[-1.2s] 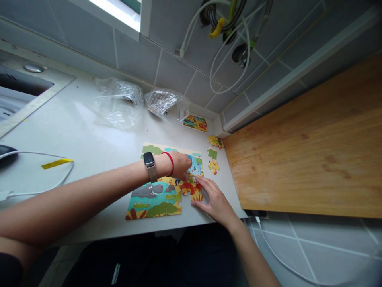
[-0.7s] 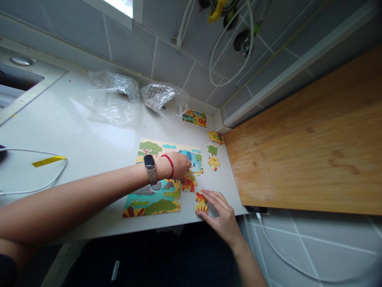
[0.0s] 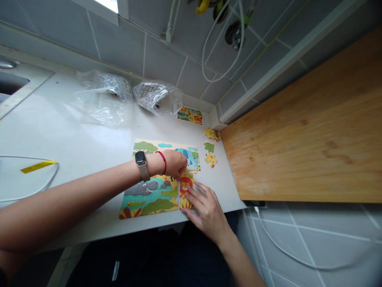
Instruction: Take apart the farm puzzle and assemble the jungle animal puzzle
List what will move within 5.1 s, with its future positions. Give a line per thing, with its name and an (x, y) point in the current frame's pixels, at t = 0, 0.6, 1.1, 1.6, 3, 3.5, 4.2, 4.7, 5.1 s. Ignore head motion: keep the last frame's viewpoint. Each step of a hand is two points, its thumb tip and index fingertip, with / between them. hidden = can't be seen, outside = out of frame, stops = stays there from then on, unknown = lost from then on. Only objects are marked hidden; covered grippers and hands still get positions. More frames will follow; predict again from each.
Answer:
lion face puzzle piece: (186, 181) (187, 183) (187, 183) (187, 183) (190, 183) (197, 181) (197, 178) stops
yellow puzzle piece with red leaves: (186, 202) (189, 205) (189, 206) (189, 205) (189, 203) (199, 200) stops
left hand: (177, 179)/(178, 175) (176, 182)/(178, 181) (182, 173)/(177, 177) (197, 170)/(181, 175) (199, 175)/(182, 177) (194, 171)/(188, 179) (191, 177)/(194, 179) (186, 167)/(193, 174) (186, 168)/(192, 174)
right hand: (184, 209)/(183, 193) (194, 197)/(197, 180) (189, 209)/(194, 182) (189, 209)/(194, 179) (190, 208)/(196, 182) (198, 204)/(202, 179) (199, 203)/(194, 186) (198, 202)/(193, 185) (196, 207)/(193, 186)

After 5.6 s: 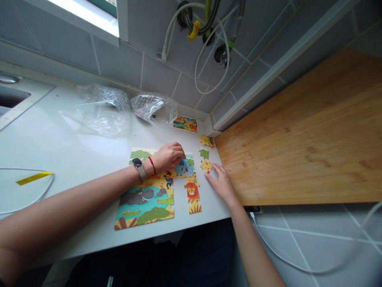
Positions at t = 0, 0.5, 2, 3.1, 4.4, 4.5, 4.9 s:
yellow patterned puzzle piece: (206, 166) (205, 167) (181, 185) stops
right hand: (207, 173)/(209, 164) (207, 172)/(210, 165) (183, 193)/(183, 176) (181, 194)/(180, 180) (210, 196)/(195, 194) (216, 193)/(206, 193) (219, 190)/(214, 186)

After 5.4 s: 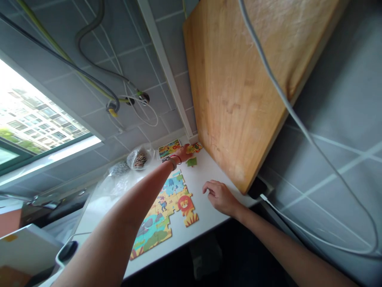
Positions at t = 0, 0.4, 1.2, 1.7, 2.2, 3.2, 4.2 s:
yellow and green puzzle piece: (191, 149) (186, 153) (189, 193) (190, 205) (173, 222) stops
left hand: (193, 153)/(190, 147) (187, 149)/(185, 148) (185, 195)/(179, 202) (156, 200)/(159, 195) (172, 237)/(171, 213) (174, 231)/(176, 219) (171, 231)/(176, 219)
right hand: (213, 194)/(204, 195) (210, 192)/(202, 193) (199, 209)/(188, 196) (194, 206)/(190, 203) (181, 228)/(172, 215) (183, 226)/(178, 222) (184, 227)/(179, 223)

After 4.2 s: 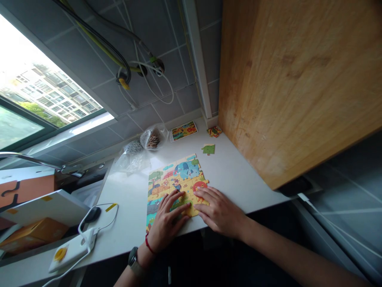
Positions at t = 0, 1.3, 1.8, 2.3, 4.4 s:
green corner puzzle piece: (208, 149) (208, 149) (204, 149) (203, 155) (204, 156)
left hand: (185, 214)/(191, 204) (206, 154)/(208, 140) (204, 155)/(205, 141) (204, 160)/(200, 151) (217, 135)/(210, 128)

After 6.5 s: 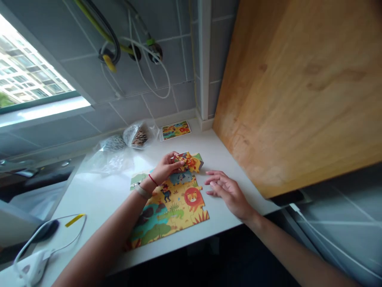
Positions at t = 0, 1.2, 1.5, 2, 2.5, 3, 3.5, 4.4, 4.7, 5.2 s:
orange lion body puzzle piece: (190, 163) (209, 195) (209, 202) (207, 205) stops
tiger face puzzle piece: hidden (178, 160) (178, 160) (178, 161) (180, 163) (189, 176) (203, 186) (202, 188) (203, 188) (201, 186)
left hand: (186, 162)/(179, 159) (179, 158)/(177, 158) (179, 158)/(177, 158) (178, 159)/(178, 158) (178, 161)/(186, 159) (178, 164)/(188, 167) (179, 161)/(187, 166) (181, 162)/(187, 164) (183, 167)/(187, 155) (181, 168)/(186, 156)
right hand: (212, 182)/(207, 184) (217, 207)/(219, 204) (219, 210)/(220, 210) (215, 206)/(213, 199) (206, 204)/(204, 193) (194, 178)/(194, 174) (207, 191)/(210, 182) (202, 193)/(203, 185) (202, 193)/(202, 183) (202, 195)/(200, 181)

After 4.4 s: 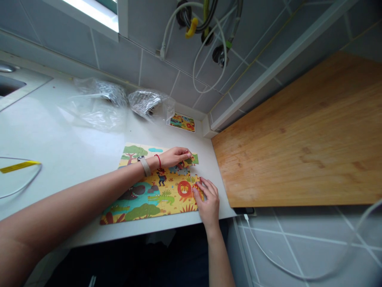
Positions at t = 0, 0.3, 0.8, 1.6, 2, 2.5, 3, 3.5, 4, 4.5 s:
tree branch puzzle piece: (189, 161) (188, 160) (189, 161) (190, 163) (190, 162) (192, 163) stops
left hand: (195, 157)/(192, 160) (192, 161)/(194, 152) (188, 161)/(193, 152) (191, 171)/(195, 158) (185, 172)/(197, 155) (188, 168)/(196, 155) (191, 155)/(191, 150) stops
right hand: (195, 188)/(195, 182) (194, 189)/(195, 180) (193, 190)/(193, 177) (196, 185)/(199, 170) (195, 167)/(199, 155) (194, 167)/(193, 159) (197, 167)/(200, 160) (195, 167)/(198, 161) (191, 170)/(191, 164) (184, 185)/(191, 167)

